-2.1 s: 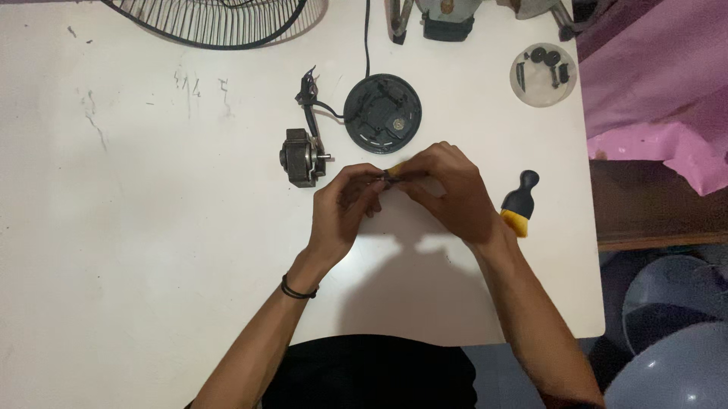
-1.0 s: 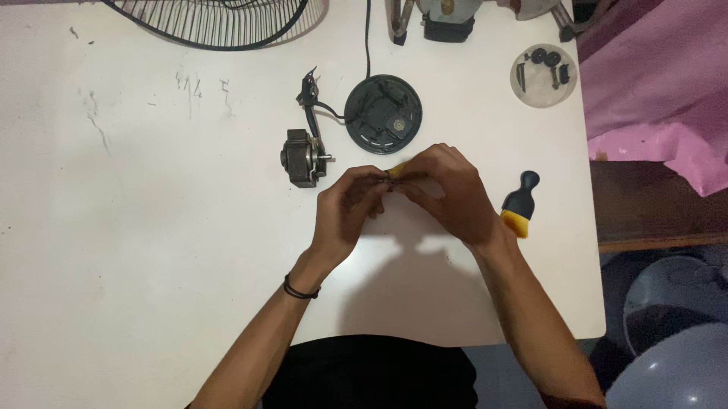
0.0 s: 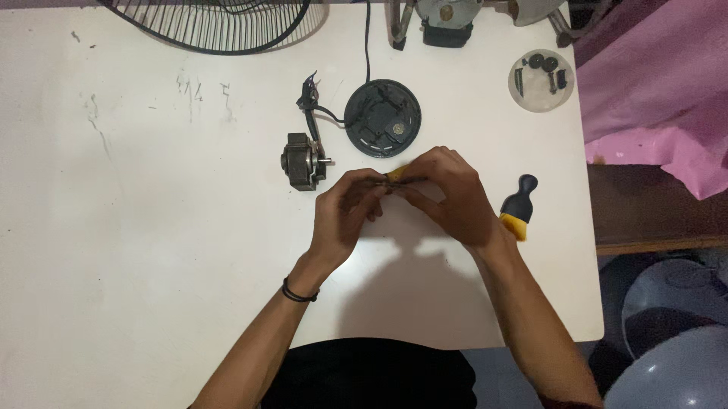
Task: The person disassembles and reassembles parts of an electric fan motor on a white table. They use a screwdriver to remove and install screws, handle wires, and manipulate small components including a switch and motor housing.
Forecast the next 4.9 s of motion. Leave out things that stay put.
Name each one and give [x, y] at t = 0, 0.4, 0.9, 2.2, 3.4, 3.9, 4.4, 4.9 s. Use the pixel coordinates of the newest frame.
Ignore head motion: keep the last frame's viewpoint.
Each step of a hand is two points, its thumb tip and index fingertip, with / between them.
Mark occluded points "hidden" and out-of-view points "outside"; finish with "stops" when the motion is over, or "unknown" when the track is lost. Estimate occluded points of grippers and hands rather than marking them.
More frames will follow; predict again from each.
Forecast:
small metal bolt with nut: [388, 183] [388, 184] [388, 185] [389, 186] [509, 160] [546, 96] [550, 95] [552, 93]
left hand: [382, 193]/[382, 178] [383, 192]/[383, 178] [384, 194]/[386, 179] [386, 197]/[384, 177] [520, 167]/[523, 133] [563, 110]/[564, 75] [566, 104]/[565, 71] [577, 98]/[561, 69]
right hand: [400, 194]/[405, 174] [398, 193]/[405, 176] [397, 194]/[403, 177] [404, 188]/[404, 173] [528, 152]/[511, 147] [585, 91]/[596, 81] [576, 94]/[582, 81] [581, 89]/[593, 77]

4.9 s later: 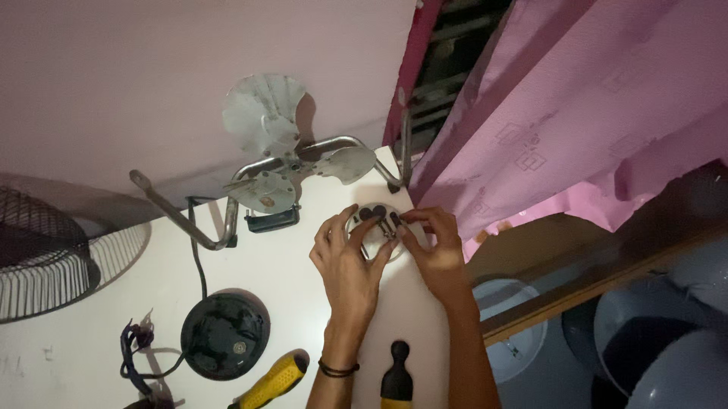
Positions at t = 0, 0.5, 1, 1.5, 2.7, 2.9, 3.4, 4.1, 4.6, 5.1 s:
fan motor with wires: [150, 403] [150, 403] [150, 403] [150, 403] [150, 403] [150, 403] outside outside outside outside
left hand: [396, 245]/[374, 220] [397, 245]/[373, 219] [393, 241]/[378, 227] [387, 240]/[371, 218] outside outside outside outside outside outside
right hand: [400, 230]/[406, 215] [401, 230]/[405, 216] [401, 229]/[405, 215] [405, 230]/[408, 216] outside outside outside/[146, 402] outside/[156, 399] outside/[161, 397] outside/[163, 396]

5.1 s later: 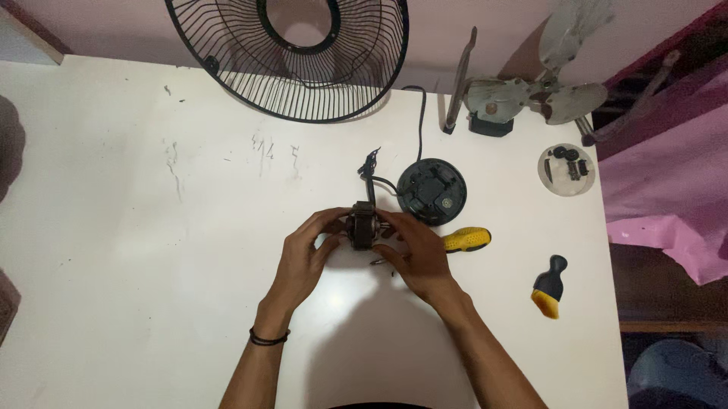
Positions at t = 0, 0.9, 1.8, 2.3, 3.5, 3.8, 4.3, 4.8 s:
metal motor bearing bracket: [349, 226] [345, 226] [383, 236] [489, 253] [511, 169] [502, 154] stops
fan motor with wires: [364, 226] [365, 225] [393, 232] stops
left hand: [343, 239]/[347, 211] [337, 234]/[345, 207] [390, 254]/[390, 219] [476, 266]/[485, 234] [500, 174]/[496, 166] [489, 155]/[484, 154] [487, 154]/[488, 146] [488, 168]/[497, 156]
right hand: [374, 252]/[379, 210] [375, 250]/[380, 208] [394, 271]/[403, 238] [496, 265]/[497, 254] [518, 180]/[527, 165] [512, 162]/[516, 154] [505, 159]/[513, 153] [508, 166]/[511, 159]

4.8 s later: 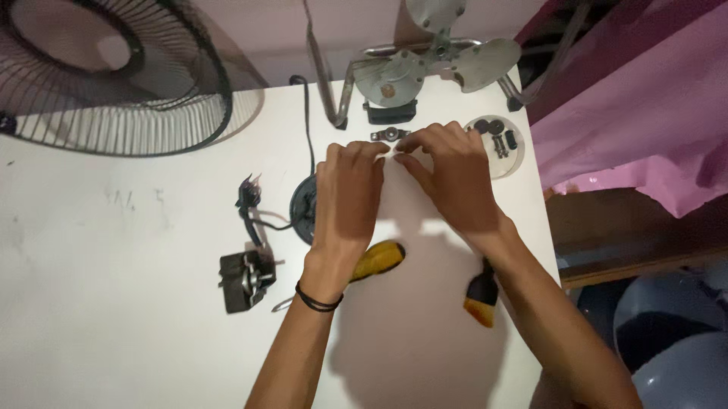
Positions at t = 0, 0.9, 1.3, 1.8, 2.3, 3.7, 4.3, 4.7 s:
fan motor with wires: [245, 281] [245, 281] [256, 274] [256, 272] [250, 274] stops
left hand: [378, 164]/[385, 149] [211, 262]/[227, 246] [267, 298]/[243, 234] [276, 306]/[248, 240] [272, 309]/[245, 241] [275, 308]/[262, 261] [278, 305]/[271, 266] [280, 307]/[272, 266]
right hand: [401, 159]/[403, 149] [284, 295]/[272, 255] [276, 310]/[263, 241] [277, 300]/[264, 240] [273, 301]/[261, 242] [283, 307]/[267, 240] [283, 309]/[262, 245] [286, 310]/[259, 241]

